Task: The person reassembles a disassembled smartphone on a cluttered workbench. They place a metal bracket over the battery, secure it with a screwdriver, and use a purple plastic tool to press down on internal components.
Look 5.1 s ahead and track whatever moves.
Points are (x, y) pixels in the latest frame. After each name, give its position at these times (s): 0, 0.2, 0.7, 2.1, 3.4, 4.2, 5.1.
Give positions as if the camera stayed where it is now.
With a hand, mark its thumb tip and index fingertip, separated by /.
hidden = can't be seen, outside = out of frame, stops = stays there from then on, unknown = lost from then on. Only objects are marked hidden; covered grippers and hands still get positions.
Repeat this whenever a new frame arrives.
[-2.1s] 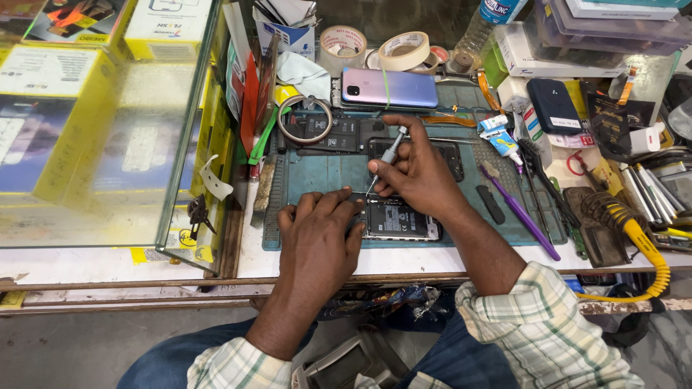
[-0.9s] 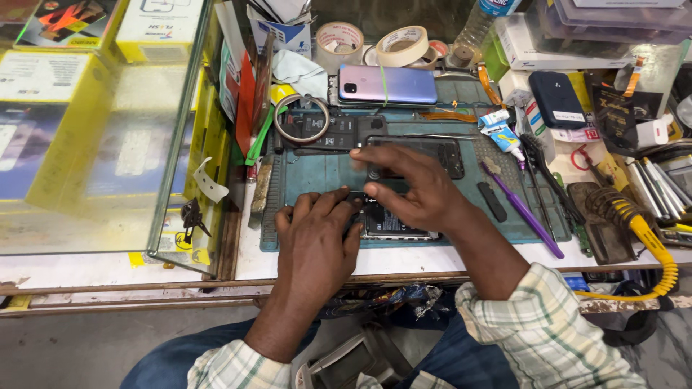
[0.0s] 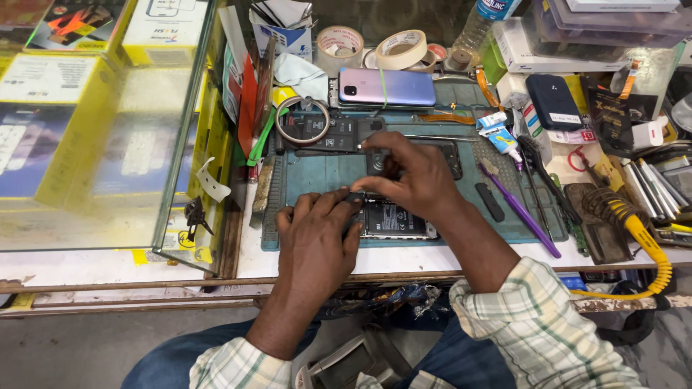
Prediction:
small grey precision screwdriver: (377, 164) (373, 172) (371, 174) (472, 117) (458, 132) (375, 156) (360, 158)
left hand: (357, 228)/(354, 201) (357, 226)/(354, 202) (356, 228)/(354, 203) (357, 226)/(355, 197) (360, 230)/(350, 196) (340, 226)/(333, 208) (349, 231)/(337, 215)
right hand: (357, 188)/(364, 142) (359, 187)/(362, 145) (362, 188)/(358, 149) (446, 118)/(495, 76) (442, 141)/(461, 95) (366, 169)/(378, 117) (347, 169)/(361, 122)

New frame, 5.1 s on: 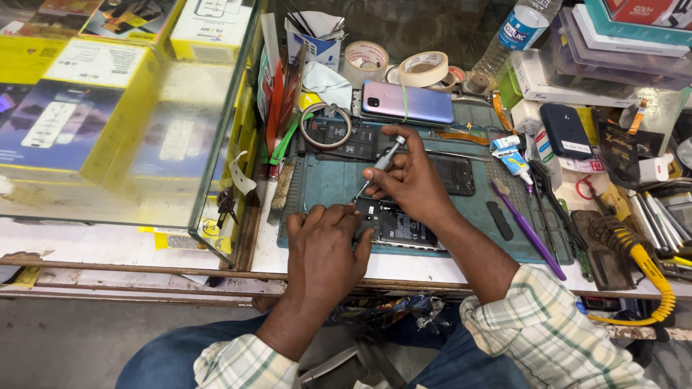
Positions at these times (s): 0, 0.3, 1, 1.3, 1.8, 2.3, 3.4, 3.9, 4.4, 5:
small grey precision screwdriver: (382, 164) (380, 164) (364, 182) (369, 171) (371, 171) (370, 171) (367, 171) (483, 123) (482, 146) (470, 136)
left hand: (367, 233)/(356, 217) (366, 233)/(356, 217) (363, 232)/(354, 219) (366, 231)/(358, 217) (364, 231)/(356, 219) (364, 231)/(358, 217) (366, 229)/(358, 213) (370, 230)/(367, 200) stops
right hand: (368, 173)/(385, 130) (366, 174)/(383, 131) (358, 200)/(352, 153) (354, 189)/(355, 146) (362, 182)/(355, 139) (355, 192)/(361, 143) (354, 191)/(360, 140) (458, 130)/(483, 80) (467, 153)/(477, 114) (454, 143)/(471, 100)

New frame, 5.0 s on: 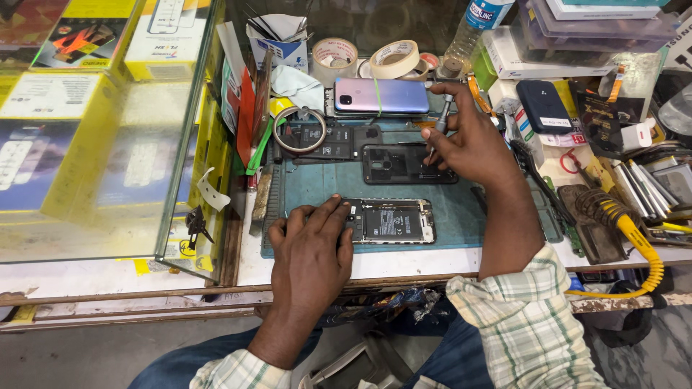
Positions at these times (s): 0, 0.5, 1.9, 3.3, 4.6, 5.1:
small grey precision screwdriver: (440, 126) (437, 132) (350, 182) (351, 177) (334, 216) (334, 218)
left hand: (347, 233)/(343, 205) (346, 233)/(342, 205) (343, 235)/(340, 225) (324, 220)/(326, 204) (320, 239)/(327, 214) (323, 235)/(331, 209)
right hand: (425, 135)/(437, 90) (420, 145)/(431, 99) (339, 200)/(332, 149) (343, 192)/(346, 146) (334, 239)/(311, 195) (333, 237)/(312, 205)

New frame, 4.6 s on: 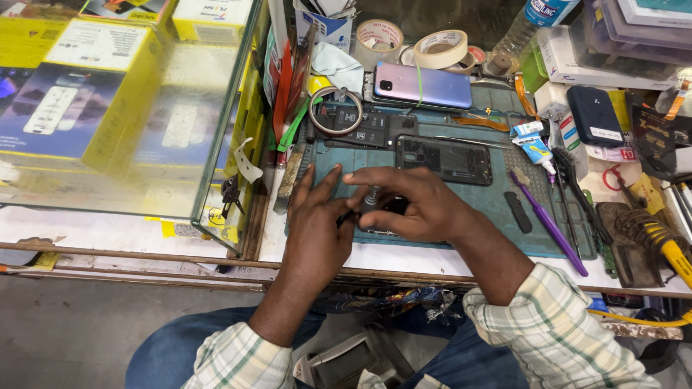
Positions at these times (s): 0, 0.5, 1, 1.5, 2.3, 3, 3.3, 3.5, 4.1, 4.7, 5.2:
small grey precision screwdriver: (370, 200) (370, 202) (373, 196) (373, 192) (371, 201) (427, 154) (488, 132) (481, 132) (486, 125) (398, 151) (386, 157)
left hand: (347, 222)/(357, 197) (351, 218)/(363, 193) (353, 216)/(361, 200) (352, 219)/(361, 203) (347, 222)/(355, 208) (352, 219)/(362, 201) (368, 223)/(364, 203) (368, 223)/(364, 203) (366, 223)/(362, 204) (354, 223)/(354, 199) (354, 223)/(351, 208)
right hand: (365, 223)/(350, 176) (366, 221)/(350, 185) (368, 217)/(355, 178) (363, 227)/(353, 180) (363, 227)/(351, 186) (412, 172)/(414, 123) (472, 142)/(476, 100) (465, 146)/(468, 106) (471, 135)/(477, 95) (392, 160)/(395, 117) (378, 167)/(383, 126)

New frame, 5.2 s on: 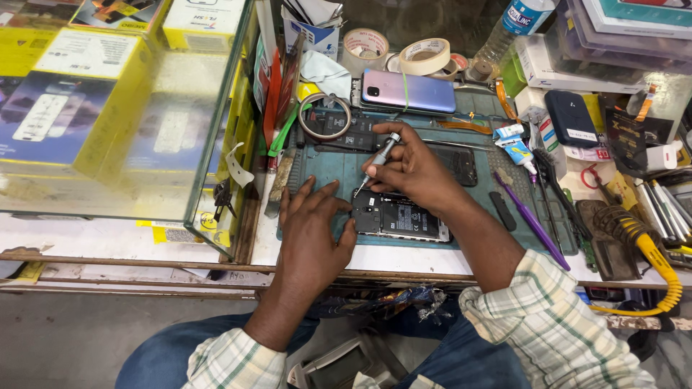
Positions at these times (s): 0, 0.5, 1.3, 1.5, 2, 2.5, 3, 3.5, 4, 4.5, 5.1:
small grey precision screwdriver: (378, 161) (378, 162) (363, 179) (364, 177) (370, 170) (366, 176) (368, 176) (369, 169) (370, 170) (382, 161) (463, 134)
left hand: (349, 225)/(345, 211) (348, 226)/(345, 211) (350, 226)/(346, 209) (351, 226)/(347, 209) (350, 227)/(347, 209) (352, 225)/(347, 208) (351, 225)/(346, 209) (352, 226)/(347, 209) (350, 226)/(345, 210) (352, 224)/(348, 193) (352, 225)/(353, 195)
right hand: (371, 170)/(375, 130) (371, 170)/(375, 131) (357, 195)/(346, 152) (364, 194)/(347, 148) (350, 190)/(351, 141) (353, 191)/(354, 146) (359, 187)/(351, 145) (352, 189)/(351, 141) (354, 192)/(357, 139) (368, 175)/(373, 125) (449, 137)/(455, 102)

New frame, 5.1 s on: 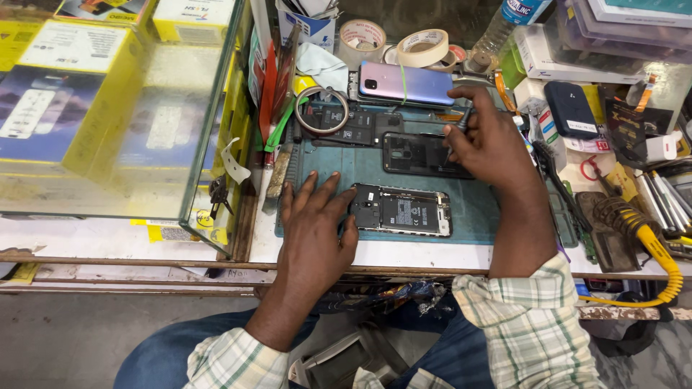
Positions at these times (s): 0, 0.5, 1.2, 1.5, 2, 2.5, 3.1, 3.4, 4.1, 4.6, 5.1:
small grey precision screwdriver: (461, 128) (441, 126) (363, 170) (360, 171) (360, 173) (349, 192) (351, 189) (357, 186) (356, 184) (358, 181) (411, 125)
left hand: (349, 220)/(349, 190) (345, 220)/(351, 191) (339, 226)/(342, 199) (337, 229)/(341, 199) (335, 228)/(341, 198) (340, 230)/(341, 204) (337, 229)/(340, 207) (339, 232)/(342, 210) (338, 229)/(344, 203) stops
right hand: (446, 131)/(452, 94) (429, 125)/(440, 83) (353, 185)/(356, 135) (350, 188)/(352, 139) (349, 189)/(352, 140) (355, 208)/(339, 172) (347, 206)/(342, 170) (348, 204)/(345, 170) (350, 208)/(339, 160) (344, 208)/(340, 160) (405, 139)/(421, 92)

